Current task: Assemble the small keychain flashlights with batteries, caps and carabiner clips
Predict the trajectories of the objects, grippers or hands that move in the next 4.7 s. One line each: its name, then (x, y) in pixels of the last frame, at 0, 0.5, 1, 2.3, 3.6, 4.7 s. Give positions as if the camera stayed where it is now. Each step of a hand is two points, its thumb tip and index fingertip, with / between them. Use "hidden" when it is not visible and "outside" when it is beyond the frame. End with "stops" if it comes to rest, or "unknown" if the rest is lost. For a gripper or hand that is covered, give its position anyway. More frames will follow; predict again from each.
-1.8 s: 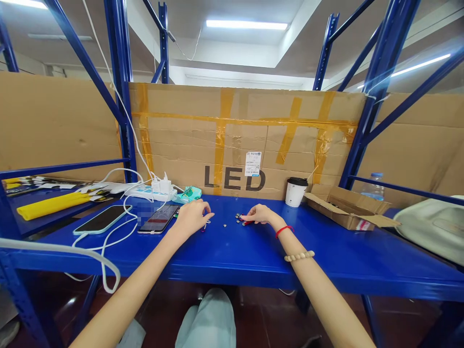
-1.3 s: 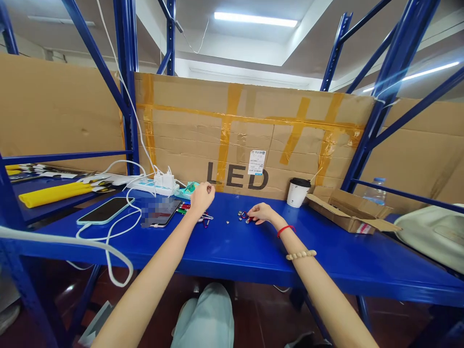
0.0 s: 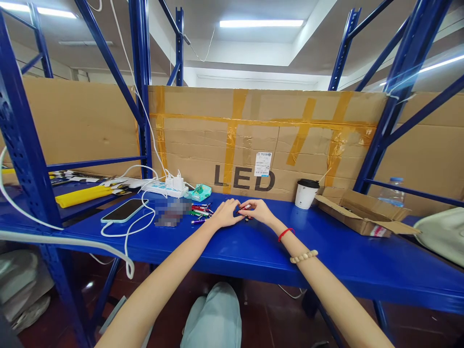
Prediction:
small red flashlight body: (244, 208) (236, 201) (236, 203) (239, 205) (233, 203) (234, 205)
left hand: (243, 215)/(241, 209) (237, 205)/(238, 204) (235, 208)/(238, 207) (242, 208)/(242, 208) (236, 203)/(234, 207) (238, 205)/(234, 209)
right hand: (238, 210)/(239, 207) (246, 220)/(246, 218) (245, 220)/(248, 220) (240, 205)/(240, 206) (235, 221)/(236, 221) (245, 214)/(245, 213)

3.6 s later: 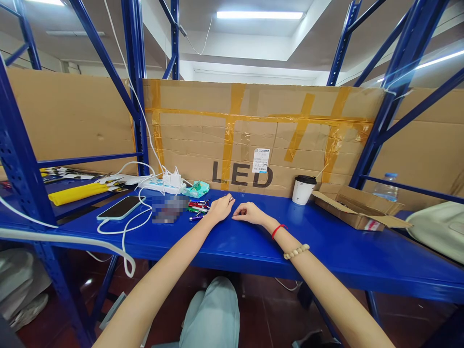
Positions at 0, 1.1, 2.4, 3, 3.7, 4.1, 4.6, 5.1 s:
right hand: (233, 217)/(234, 216) (243, 209)/(243, 209) (241, 208)/(239, 205) (243, 212)/(241, 208) (242, 213)/(241, 211) (243, 210)/(241, 208) (250, 200)/(245, 200) (265, 188)/(258, 187)

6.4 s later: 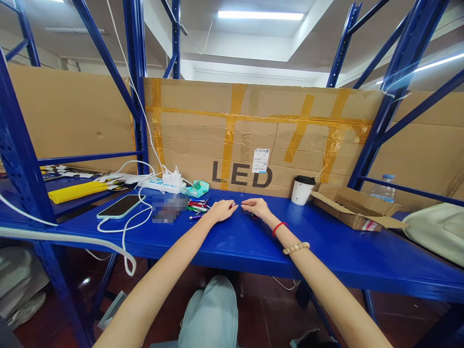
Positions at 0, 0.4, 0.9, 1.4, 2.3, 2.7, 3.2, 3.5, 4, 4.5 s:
small red flashlight body: (233, 205) (233, 205) (235, 207) (237, 203) (238, 205) (242, 205) (242, 200) (241, 200) (240, 200) (242, 205)
left hand: (238, 205)/(233, 210) (238, 205)/(234, 210) (239, 207)/(236, 210) (240, 206)/(240, 207) (240, 207)/(239, 207) (241, 207)/(242, 210) (240, 205)/(243, 202) (241, 204)/(244, 201) (239, 202)/(243, 202) (242, 209)/(243, 209)
right hand: (242, 206)/(241, 203) (241, 201)/(242, 205) (241, 201)/(239, 201) (239, 202)/(237, 201) (239, 203)/(239, 206) (242, 204)/(245, 211) (240, 194)/(247, 207) (241, 193)/(245, 207) (241, 200)/(243, 200) (243, 205)/(245, 208)

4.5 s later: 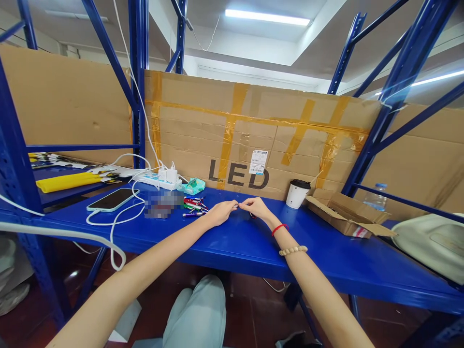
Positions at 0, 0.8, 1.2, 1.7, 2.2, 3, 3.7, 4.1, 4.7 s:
right hand: (237, 205)/(239, 208) (235, 202)/(240, 209) (236, 203)/(240, 210) (239, 201)/(238, 198) (239, 203)/(240, 202) (238, 206)/(239, 209) stops

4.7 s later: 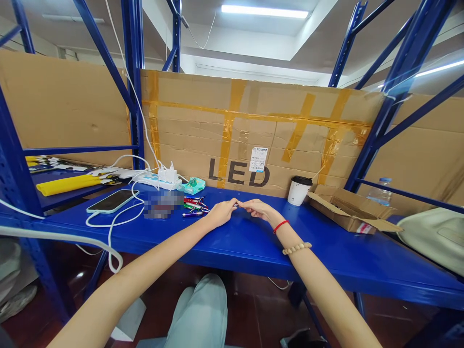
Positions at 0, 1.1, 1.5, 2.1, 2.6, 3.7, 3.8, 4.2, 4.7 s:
right hand: (235, 204)/(240, 209) (238, 206)/(241, 207) (234, 200)/(236, 205) (236, 200)/(238, 205) (240, 200)/(238, 197) (236, 205)/(237, 204) stops

